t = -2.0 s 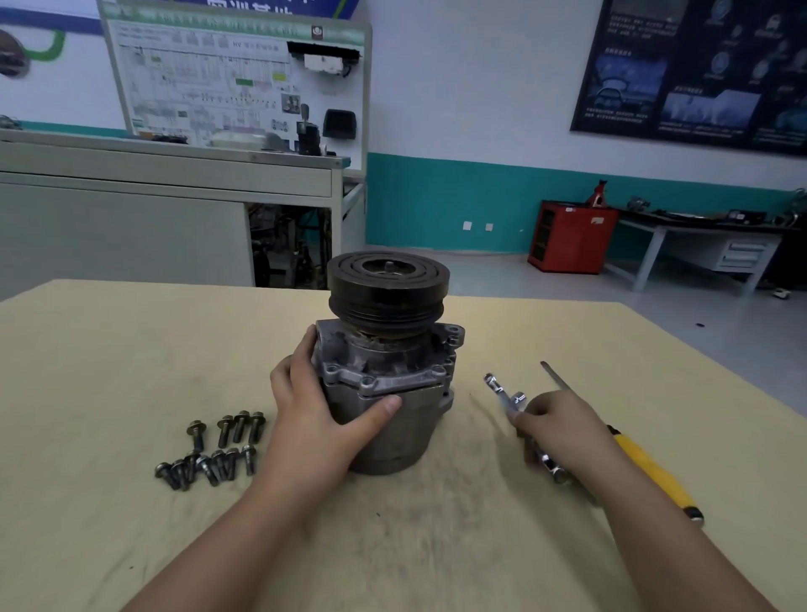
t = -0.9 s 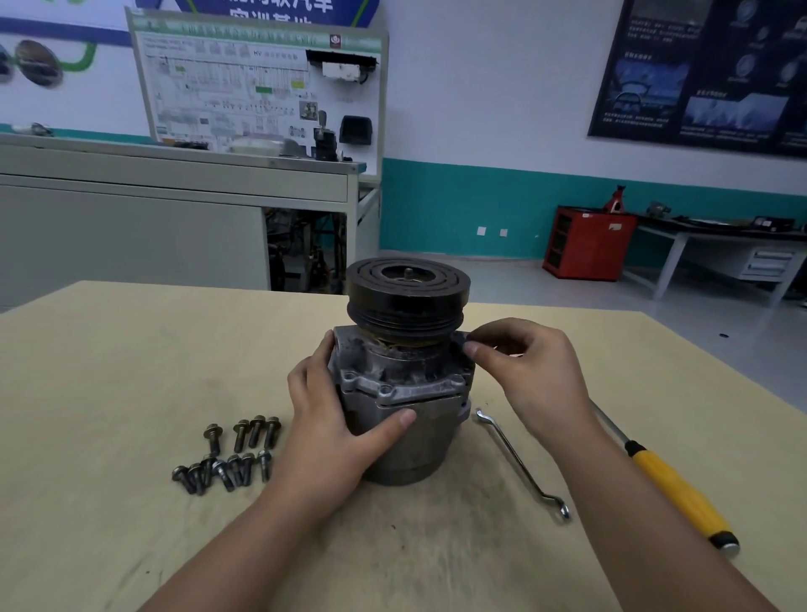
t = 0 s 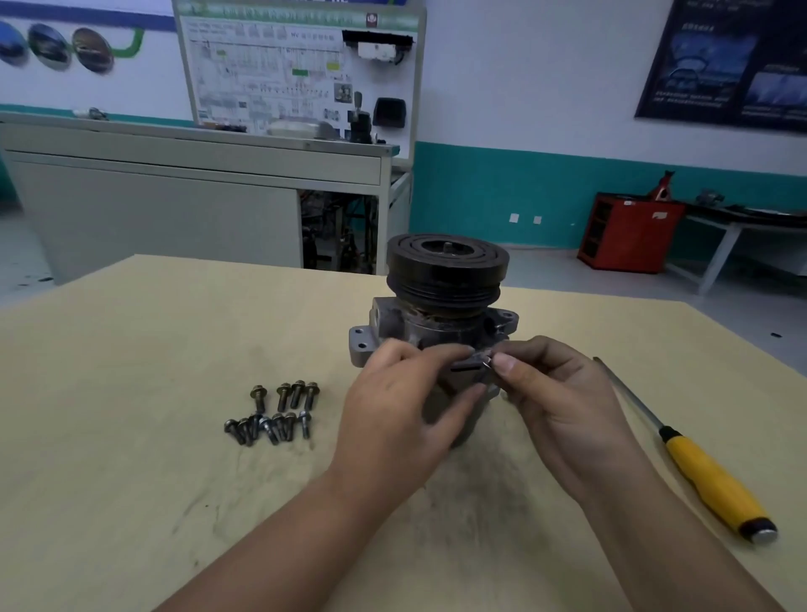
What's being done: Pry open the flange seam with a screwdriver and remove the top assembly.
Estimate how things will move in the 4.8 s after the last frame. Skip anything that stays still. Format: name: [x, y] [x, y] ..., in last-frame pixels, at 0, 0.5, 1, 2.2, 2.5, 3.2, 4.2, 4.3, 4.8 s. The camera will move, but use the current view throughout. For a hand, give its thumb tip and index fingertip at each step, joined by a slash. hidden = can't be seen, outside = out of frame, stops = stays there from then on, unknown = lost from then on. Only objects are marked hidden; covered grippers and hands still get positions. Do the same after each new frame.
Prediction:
small flange bolt: [487, 362] [462, 377] [208, 404] [216, 433] stops
yellow-handled screwdriver: [677, 444] [677, 444] [677, 444] [677, 444] [677, 444] [659, 430] [671, 487] stops
left hand: [478, 377]/[465, 344] [469, 382]/[462, 364] [220, 402]/[214, 398] [448, 349]/[371, 298] [439, 375]/[370, 318] [428, 376]/[371, 319] [425, 378]/[371, 323] stops
right hand: [497, 369]/[495, 361] [475, 379]/[467, 370] [468, 374]/[467, 378] [482, 366]/[482, 369] [589, 396]/[586, 391] [650, 440]/[662, 440] [665, 515]/[659, 492] [666, 510]/[658, 489] [668, 508]/[660, 490]

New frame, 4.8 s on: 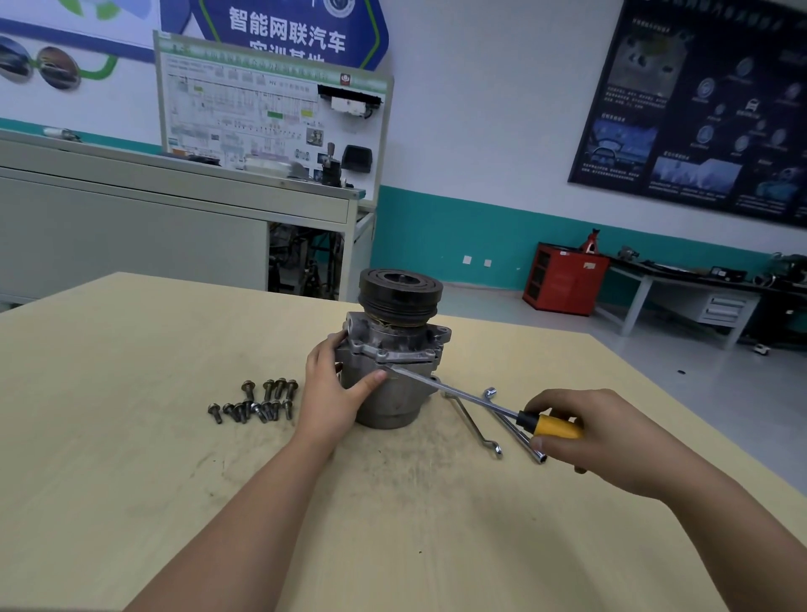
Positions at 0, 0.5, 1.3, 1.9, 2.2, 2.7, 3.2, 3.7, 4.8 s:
yellow-handled screwdriver: [527, 421] [513, 423] [510, 437] [506, 443] [506, 429] [498, 439] [502, 451] [488, 461] [543, 442]
right hand: [526, 437]/[520, 424] [514, 438]/[523, 441] [496, 444]/[515, 460] [487, 446]/[506, 460] [487, 452]/[515, 465] [484, 454]/[509, 470] [476, 459]/[495, 477] [463, 468]/[484, 482] [522, 454]/[558, 482]

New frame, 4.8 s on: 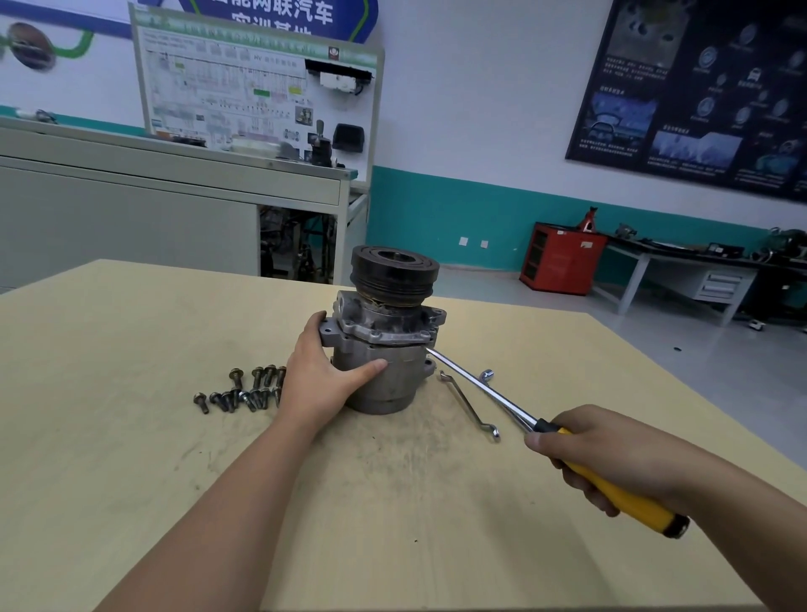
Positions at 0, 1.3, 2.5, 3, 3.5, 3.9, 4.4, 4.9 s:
yellow-handled screwdriver: [545, 430] [517, 453] [534, 465] [551, 419] [554, 424] hidden hidden hidden
left hand: [385, 361]/[323, 310] [383, 362]/[327, 309] [365, 305]/[358, 302] [360, 303]/[357, 301] [358, 306]/[356, 305] [366, 316]/[364, 293] [385, 316]/[377, 285] [383, 302]/[380, 283]
right hand: [521, 438]/[558, 466] [502, 456]/[515, 478] [515, 460]/[530, 487] [535, 415]/[551, 418] [529, 390]/[549, 390] [399, 318]/[400, 277] stops

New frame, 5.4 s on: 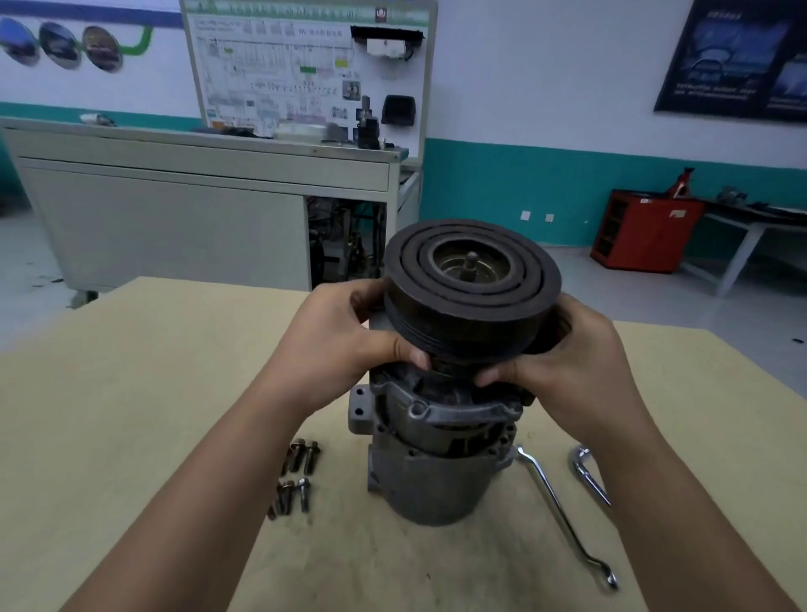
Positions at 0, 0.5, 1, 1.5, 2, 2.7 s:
compressor top assembly with black pulley: [462, 347] [470, 316] [454, 446] [433, 609] outside outside
left hand: [439, 374]/[443, 305] [448, 320]/[455, 269] [427, 490]/[429, 413] outside/[420, 556] outside outside/[404, 520]
right hand: [475, 396]/[487, 299] [501, 362]/[510, 267] [458, 510]/[490, 409] outside/[470, 558] outside/[477, 560] outside/[507, 542]

